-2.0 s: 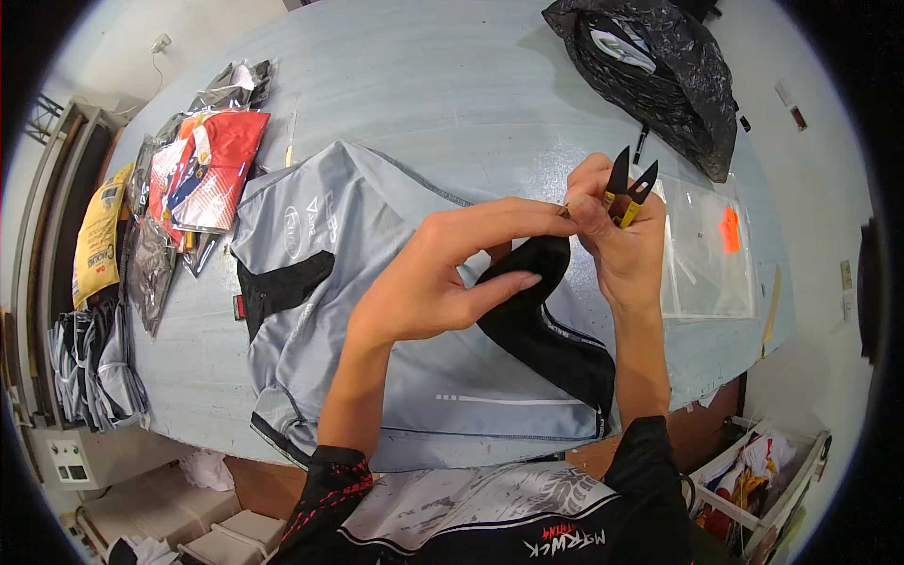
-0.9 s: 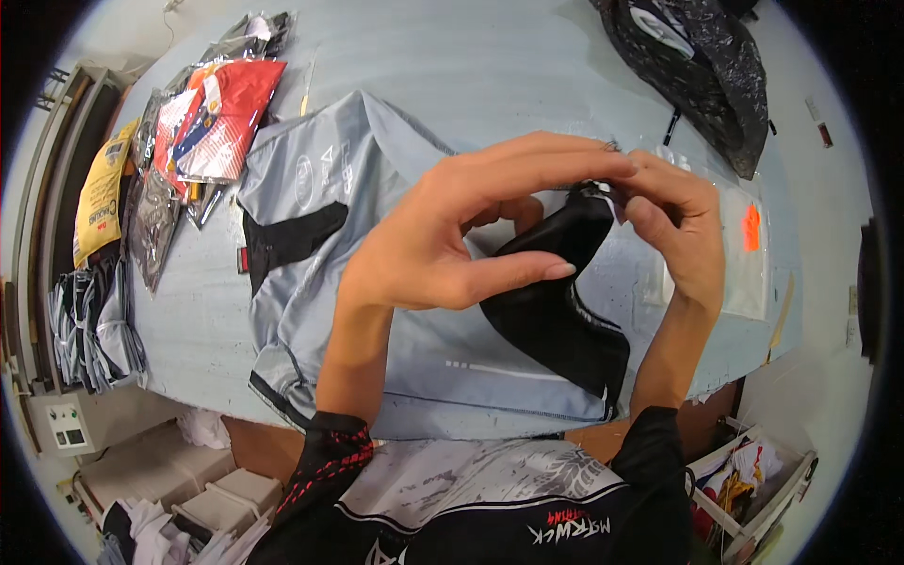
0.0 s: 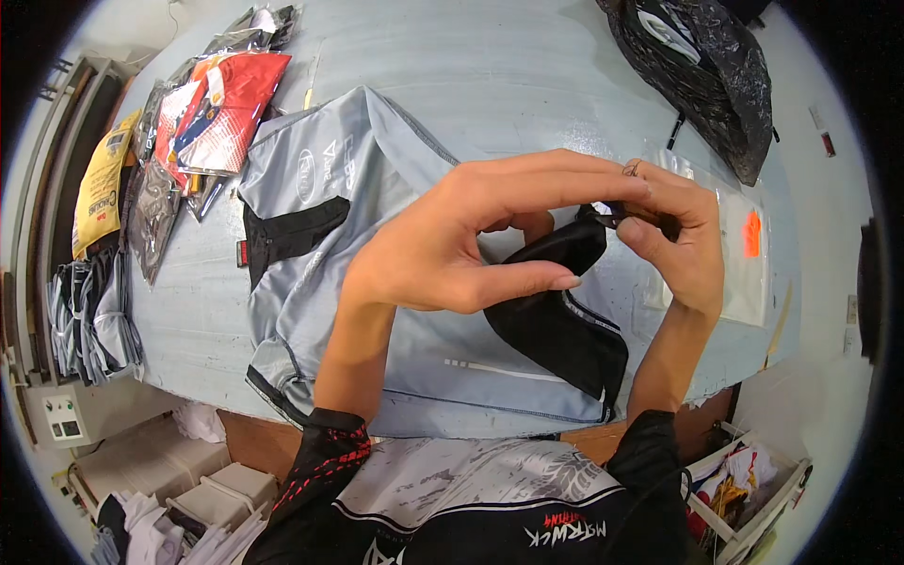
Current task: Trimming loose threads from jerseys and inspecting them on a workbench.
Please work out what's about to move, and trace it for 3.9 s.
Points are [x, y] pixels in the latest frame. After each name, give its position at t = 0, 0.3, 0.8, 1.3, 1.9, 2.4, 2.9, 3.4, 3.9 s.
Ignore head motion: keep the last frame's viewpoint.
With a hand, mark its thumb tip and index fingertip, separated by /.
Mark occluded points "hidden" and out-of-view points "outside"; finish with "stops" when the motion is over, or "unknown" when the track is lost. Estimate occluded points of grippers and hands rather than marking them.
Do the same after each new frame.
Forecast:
yellow thread snips with black blades: [638, 218] [659, 216] [628, 211] [697, 220] [691, 172] [668, 203] [669, 198] [695, 206] [681, 196]
left hand: [560, 274]/[626, 188] [559, 279]/[631, 198] [550, 245]/[570, 79] [585, 258]/[598, 162] [569, 198]/[562, 183] [589, 200]/[573, 193] [596, 218]/[587, 193] [596, 202]/[606, 173] [590, 216]/[595, 189]
right hand: [613, 229]/[604, 198] [611, 215]/[608, 207] [588, 220]/[593, 201] [645, 200]/[657, 206] [678, 175]/[662, 144] [598, 207]/[624, 158] [619, 186]/[627, 161] [632, 210]/[644, 171] [625, 186]/[633, 172]

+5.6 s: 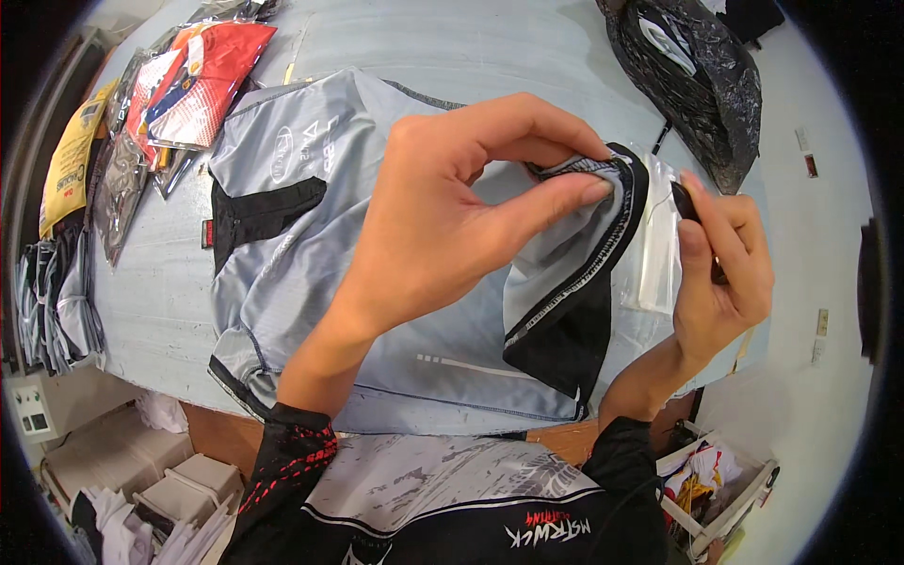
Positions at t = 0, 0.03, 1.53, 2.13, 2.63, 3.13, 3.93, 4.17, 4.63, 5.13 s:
light grey jersey with black trim: [395, 280] [396, 279] [402, 264] [411, 266] [412, 269] [408, 268] [418, 271] [414, 269] [423, 271] [433, 271]
yellow thread snips with black blades: [699, 233] [700, 233] [701, 247] [703, 251] [692, 265] [678, 263] [700, 259] [686, 258] [705, 223] [686, 210]
left hand: [580, 196]/[586, 145] [579, 193]/[586, 143] [583, 197]/[601, 174] [578, 219]/[606, 192] [588, 228]/[608, 199] [584, 231]/[604, 202] [577, 227]/[603, 195] [583, 234]/[608, 204] [589, 244]/[611, 210] [583, 231]/[610, 203]
right hand: [659, 221]/[687, 172] [664, 221]/[692, 172] [676, 219]/[710, 185] [663, 230]/[711, 182] [655, 263]/[697, 194] [654, 248]/[678, 193] [671, 247]/[702, 197] [658, 245]/[689, 197] [667, 237]/[672, 165] [646, 196]/[650, 182]

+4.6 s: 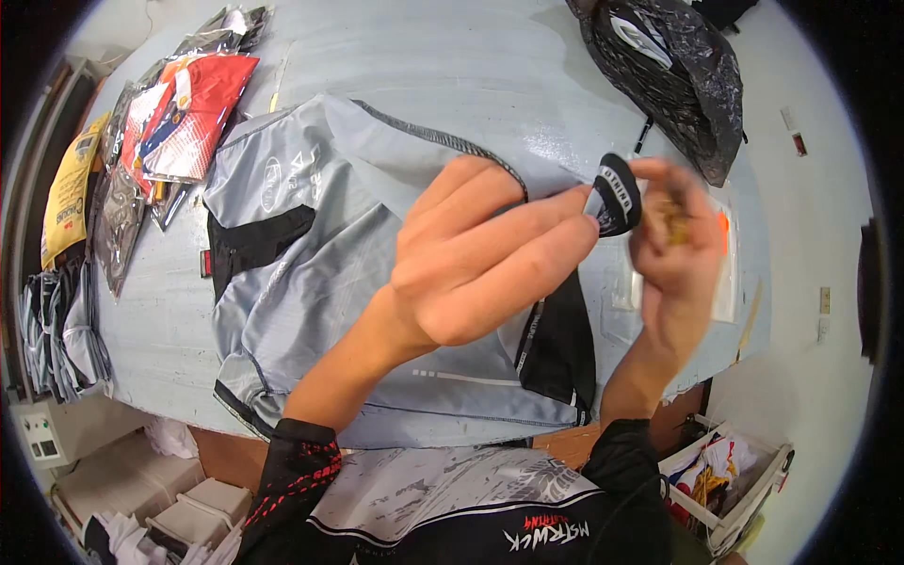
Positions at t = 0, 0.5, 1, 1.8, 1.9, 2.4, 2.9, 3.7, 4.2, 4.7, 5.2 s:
light grey jersey with black trim: [393, 292] [405, 291] [407, 296] [397, 304] [394, 302] [389, 307] [391, 305] [391, 305] [376, 307] [386, 311] [391, 308]
yellow thread snips with black blades: [671, 219] [652, 208] [695, 174] [684, 200] [684, 217] [708, 202] [663, 209] [693, 178] [671, 168] [604, 220] [640, 221]
left hand: [552, 253]/[566, 219] [548, 240]/[568, 211] [543, 220]/[563, 198] [561, 210]/[570, 205] [554, 196]/[562, 194] [550, 189]/[561, 194] [557, 213]/[563, 180] [519, 175]/[518, 161] [483, 146]/[480, 127] [562, 184]/[566, 168] [553, 219]/[565, 159]
right hand: [629, 238]/[634, 164] [609, 199]/[614, 184] [670, 172]/[647, 170] [610, 202]/[632, 163] [597, 242]/[626, 183] [650, 193]/[651, 177] [603, 223]/[612, 192] [659, 173]/[652, 153] [640, 144]/[640, 129] [561, 210]/[569, 175] [627, 231]/[603, 207]

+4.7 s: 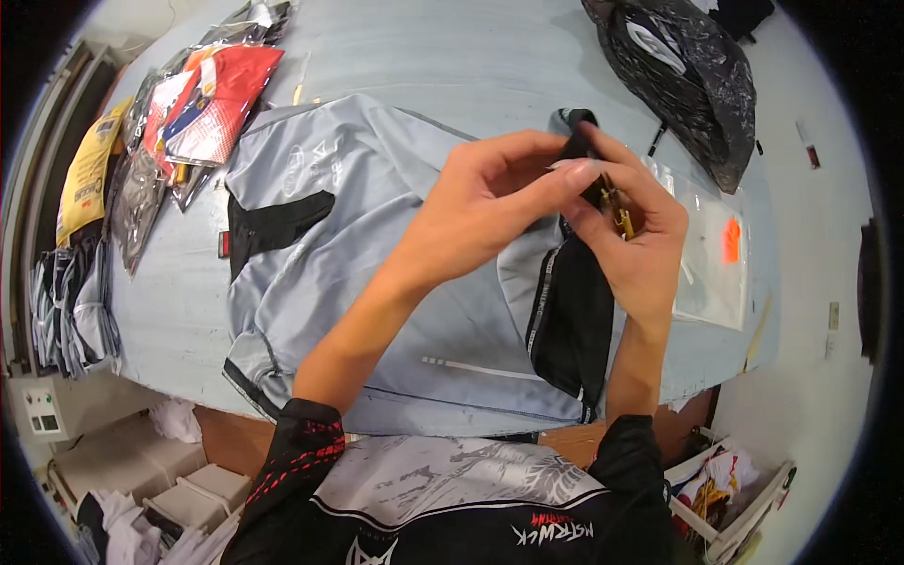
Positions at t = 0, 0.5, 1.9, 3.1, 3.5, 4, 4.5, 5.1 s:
light grey jersey with black trim: [404, 282] [410, 278] [421, 275] [404, 268] [406, 268] [404, 270] [396, 271] [397, 271]
yellow thread snips with black blades: [616, 206] [650, 206] [711, 268] [653, 227] [654, 227] [643, 238] [639, 237] [630, 238]
left hand: [577, 169]/[581, 157] [567, 201]/[580, 147] [555, 146]/[569, 144] [539, 138]/[559, 133] [538, 142]/[560, 135] [540, 135]/[561, 128] [544, 136]/[558, 122] [552, 154]/[560, 128]
right hand: [576, 195]/[584, 162] [637, 216]/[615, 192] [670, 256]/[663, 233] [624, 216]/[665, 170] [625, 216]/[666, 172] [613, 232]/[666, 181] [611, 234]/[644, 178] [590, 238]/[628, 178]

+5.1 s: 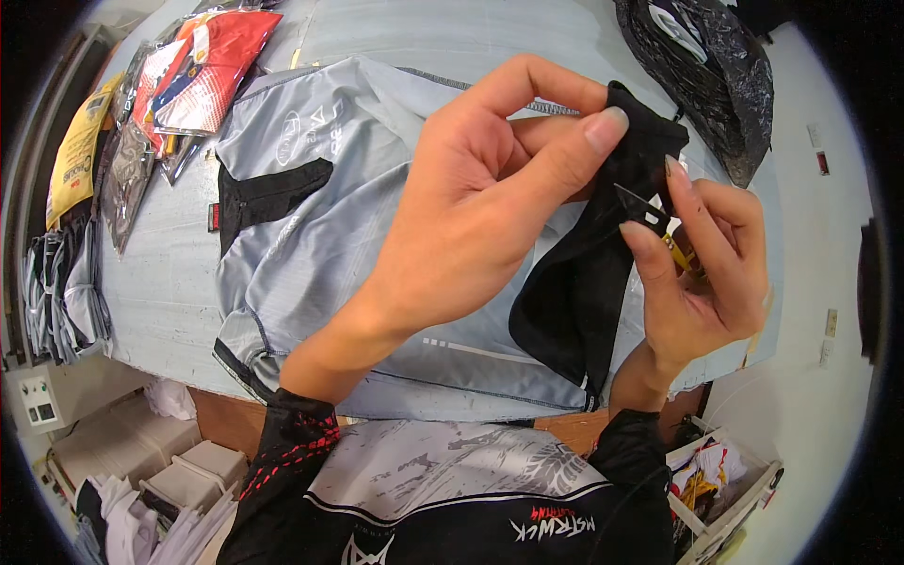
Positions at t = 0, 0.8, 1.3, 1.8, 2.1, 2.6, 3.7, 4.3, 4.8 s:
yellow thread snips with black blades: [667, 230] [650, 229] [672, 221] [742, 224] [712, 247] [747, 265] [719, 238] [687, 210] [744, 246]
left hand: [597, 128]/[603, 100] [600, 132]/[608, 107] [611, 150]/[612, 123] [600, 132]/[607, 112] [614, 160]/[615, 147] [622, 163]/[622, 152] [619, 135]/[619, 134] [599, 144]/[623, 133] [622, 167]/[624, 149]
right hand: [621, 225]/[671, 165] [606, 221]/[653, 191] [627, 202]/[678, 170] [685, 228]/[740, 176] [632, 181]/[678, 159] [689, 203]/[692, 198] [667, 223]/[735, 165] [648, 207]/[706, 174] [655, 255]/[693, 167]

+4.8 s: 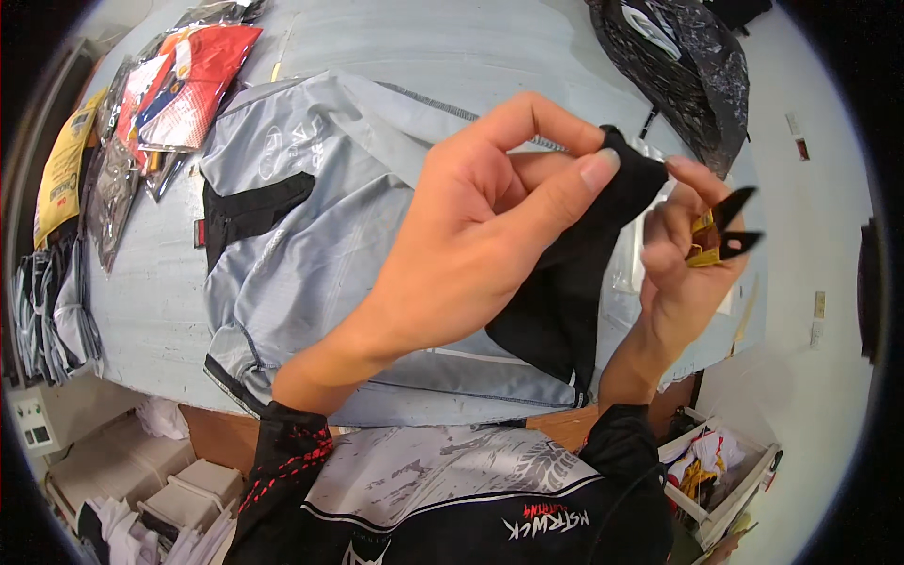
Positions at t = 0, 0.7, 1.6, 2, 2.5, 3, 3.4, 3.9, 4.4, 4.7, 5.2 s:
light grey jersey with black trim: [390, 268] [390, 269] [390, 270] [396, 268] [399, 267] [410, 272] [420, 274] [423, 274] [424, 276] [423, 278] [414, 279]
yellow thread snips with black blades: [718, 234] [663, 257] [745, 208] [727, 210] [692, 233] [689, 248] [690, 249] [742, 244] [677, 266] [678, 266] [660, 301]
left hand: [593, 168]/[595, 150] [605, 174]/[600, 174] [593, 152]/[595, 150] [577, 142]/[590, 140] [577, 143]/[594, 140] [602, 179]/[611, 157] [607, 191]/[614, 164] [610, 199]/[620, 175] [606, 191]/[609, 164] [606, 195]/[609, 168] [600, 183]/[600, 156]
right hand: [630, 249]/[664, 163] [625, 192]/[657, 185] [702, 178]/[693, 175] [736, 209]/[698, 157] [652, 231]/[687, 168] [650, 250]/[692, 181] [652, 255]/[695, 186] [709, 233]/[745, 186] [650, 277]/[680, 201] [655, 279]/[678, 213] [640, 327]/[657, 247]

